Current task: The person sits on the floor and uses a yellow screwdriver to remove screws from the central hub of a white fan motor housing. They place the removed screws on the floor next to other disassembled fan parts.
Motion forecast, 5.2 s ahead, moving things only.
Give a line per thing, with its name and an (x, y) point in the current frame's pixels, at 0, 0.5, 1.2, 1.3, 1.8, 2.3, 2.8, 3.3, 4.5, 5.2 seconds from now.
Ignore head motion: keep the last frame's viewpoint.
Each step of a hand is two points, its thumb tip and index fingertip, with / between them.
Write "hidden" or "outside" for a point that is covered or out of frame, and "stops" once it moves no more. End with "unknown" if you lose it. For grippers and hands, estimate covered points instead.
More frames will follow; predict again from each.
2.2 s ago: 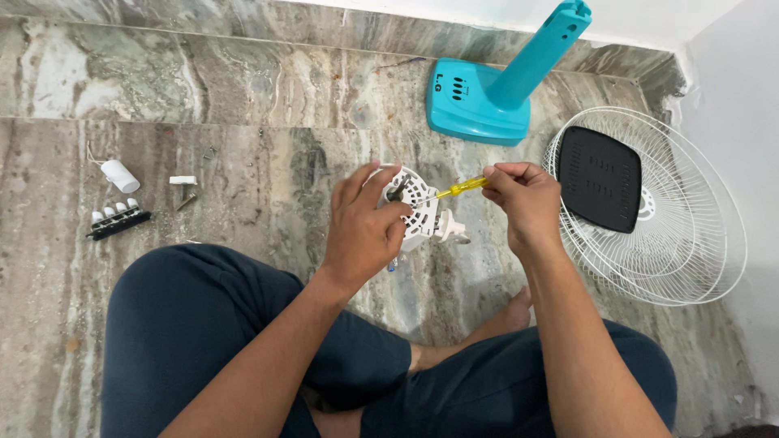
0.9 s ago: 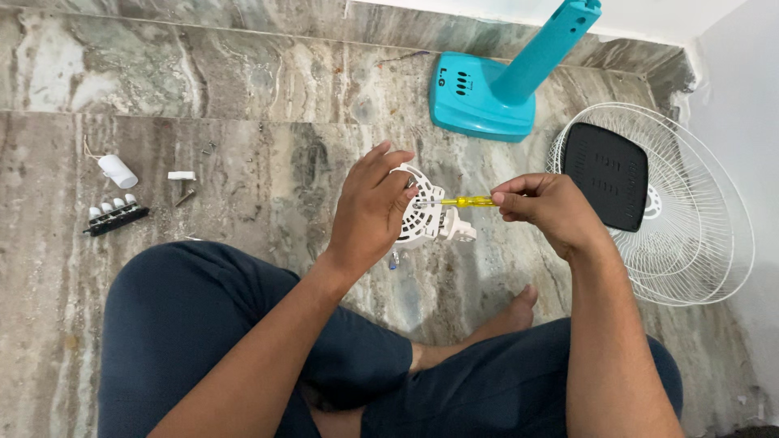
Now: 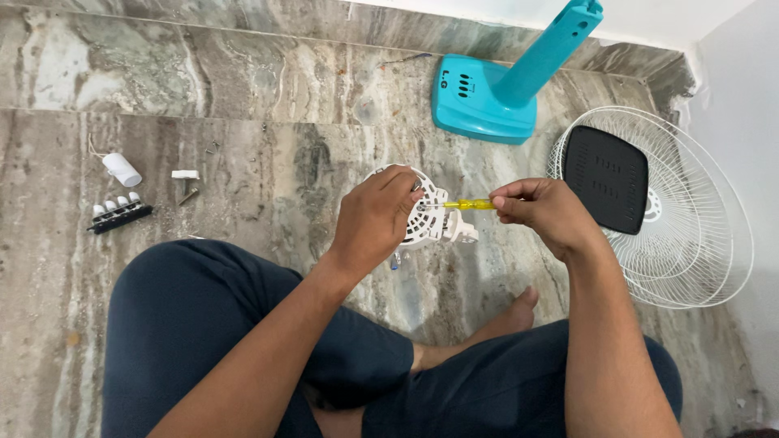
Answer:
yellow screwdriver: (469, 204) (471, 204) (469, 204) (470, 203) (462, 209) (469, 190) (462, 184) (460, 187) (452, 186) (454, 185)
right hand: (495, 204)/(492, 203) (499, 200)/(494, 198) (496, 196)/(492, 197) (494, 193)/(491, 195) (479, 198)/(474, 197) (500, 161)/(504, 151) (478, 171)/(488, 156) (474, 172)/(484, 158) (468, 183)/(470, 165) (467, 185)/(471, 159)

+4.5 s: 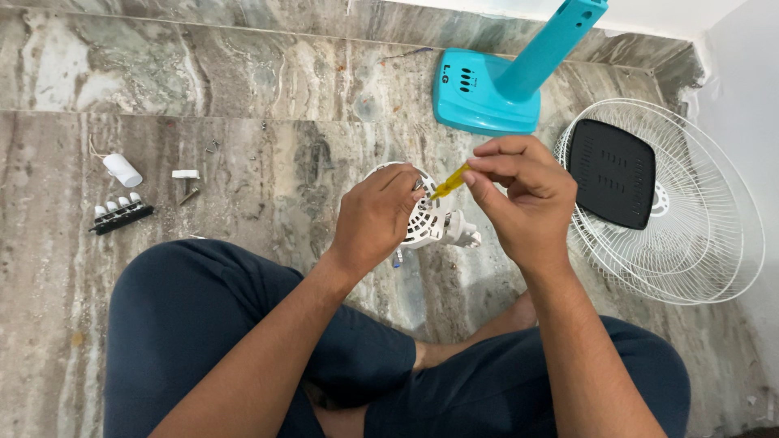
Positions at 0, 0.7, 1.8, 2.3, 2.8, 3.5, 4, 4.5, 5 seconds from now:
yellow screwdriver: (453, 181) (455, 180) (453, 179) (459, 199) (444, 205) (438, 205) (435, 204) (435, 205) (443, 205)
right hand: (469, 177)/(472, 159) (468, 179)/(473, 154) (458, 176)/(459, 144) (432, 213)/(435, 199) (424, 210)/(428, 203) (427, 213)/(427, 204) (423, 210)/(431, 209) (421, 212)/(430, 207) (425, 213)/(428, 203)

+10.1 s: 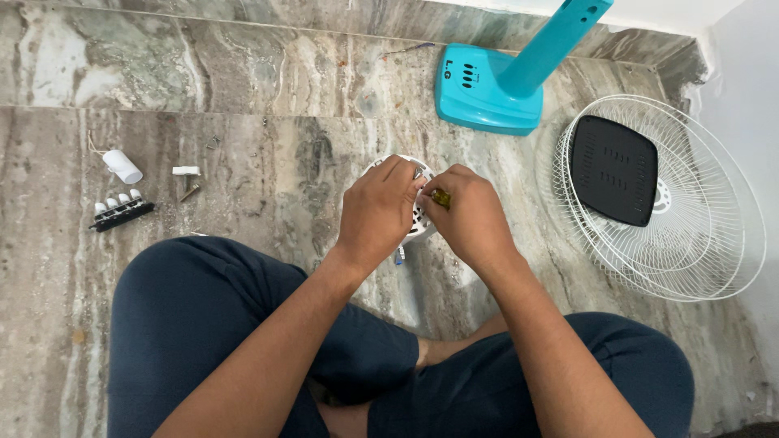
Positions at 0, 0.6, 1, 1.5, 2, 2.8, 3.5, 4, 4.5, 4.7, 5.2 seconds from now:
yellow screwdriver: (439, 197) (438, 196) (443, 197) (436, 199) (438, 199) (459, 181) (459, 216) (457, 232) (403, 214) (402, 206) (403, 167)
white fan motor housing: (416, 206) (416, 206) (416, 204) (416, 205) (417, 205) (418, 203) (498, 179) stops
small metal screw: (422, 192) (423, 193) (423, 194) hidden hidden hidden (458, 176) (443, 180) (371, 167) (364, 178) (373, 187)
left hand: (422, 178)/(416, 175) (423, 179)/(417, 175) (421, 177)/(415, 177) (422, 179)/(414, 177) (425, 179)/(417, 177) (428, 181)/(418, 177) (447, 179)/(448, 167) (436, 179)/(438, 168) (369, 169)/(366, 163) (360, 175)/(363, 176) (356, 178)/(363, 172)
right hand: (422, 201)/(427, 192) (421, 202)/(428, 193) (423, 203)/(428, 194) (426, 205)/(423, 190) (424, 201)/(432, 197) (449, 187)/(447, 186) (457, 167)/(448, 172) (450, 178)/(441, 181) (372, 172)/(373, 171) (367, 178)/(369, 178) (380, 171)/(378, 167)

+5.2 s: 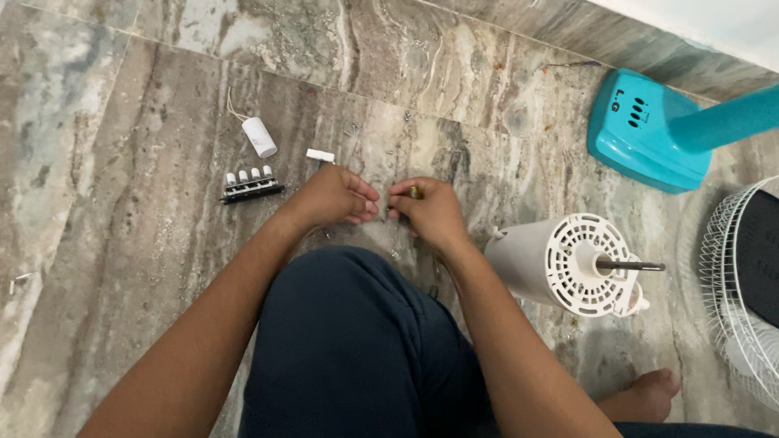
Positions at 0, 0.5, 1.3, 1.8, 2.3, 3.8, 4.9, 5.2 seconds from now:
yellow screwdriver: (416, 195) (404, 214) (424, 248) (465, 257) (498, 223) (493, 213) (493, 212) (487, 212)
white fan motor housing: (570, 264) (570, 264) (570, 264) (570, 264) (433, 254) (443, 251) (453, 253) (455, 252)
left hand: (367, 204)/(375, 198) (368, 210)/(375, 204) (369, 208)/(374, 195) (427, 197)/(429, 181) (429, 239)/(430, 228) (433, 233)/(428, 199) (436, 237)/(435, 207) (438, 236)/(435, 208)
right hand: (393, 198)/(391, 194) (388, 222)/(391, 214) (400, 204)/(395, 207) (471, 204)/(457, 222) (494, 221)/(516, 205) (490, 205)/(517, 196) (473, 205)/(506, 194) (470, 203)/(492, 184)

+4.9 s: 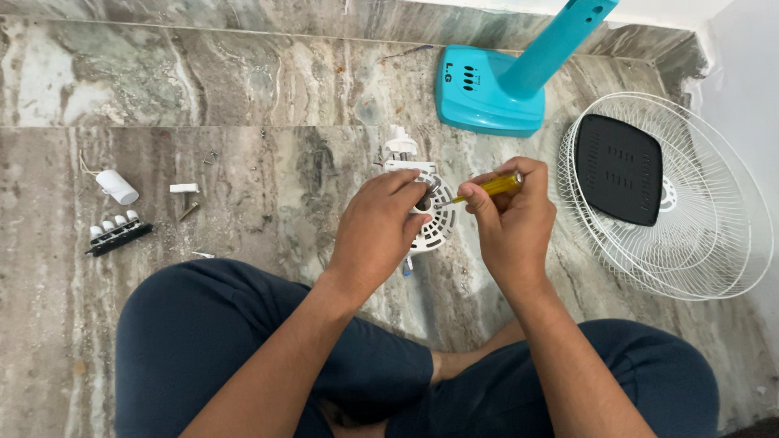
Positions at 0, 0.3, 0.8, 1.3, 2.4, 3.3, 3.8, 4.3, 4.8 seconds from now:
yellow screwdriver: (484, 190) (477, 190) (480, 185) (479, 184) (474, 181) (461, 182) (464, 177) stops
right hand: (464, 184)/(497, 171) (460, 182)/(482, 159) (463, 181)/(483, 145) (462, 180)/(479, 153) (458, 176)/(496, 157) (466, 176)/(469, 145) (466, 177)/(476, 155) (475, 177)/(485, 152) (481, 174)/(485, 150)

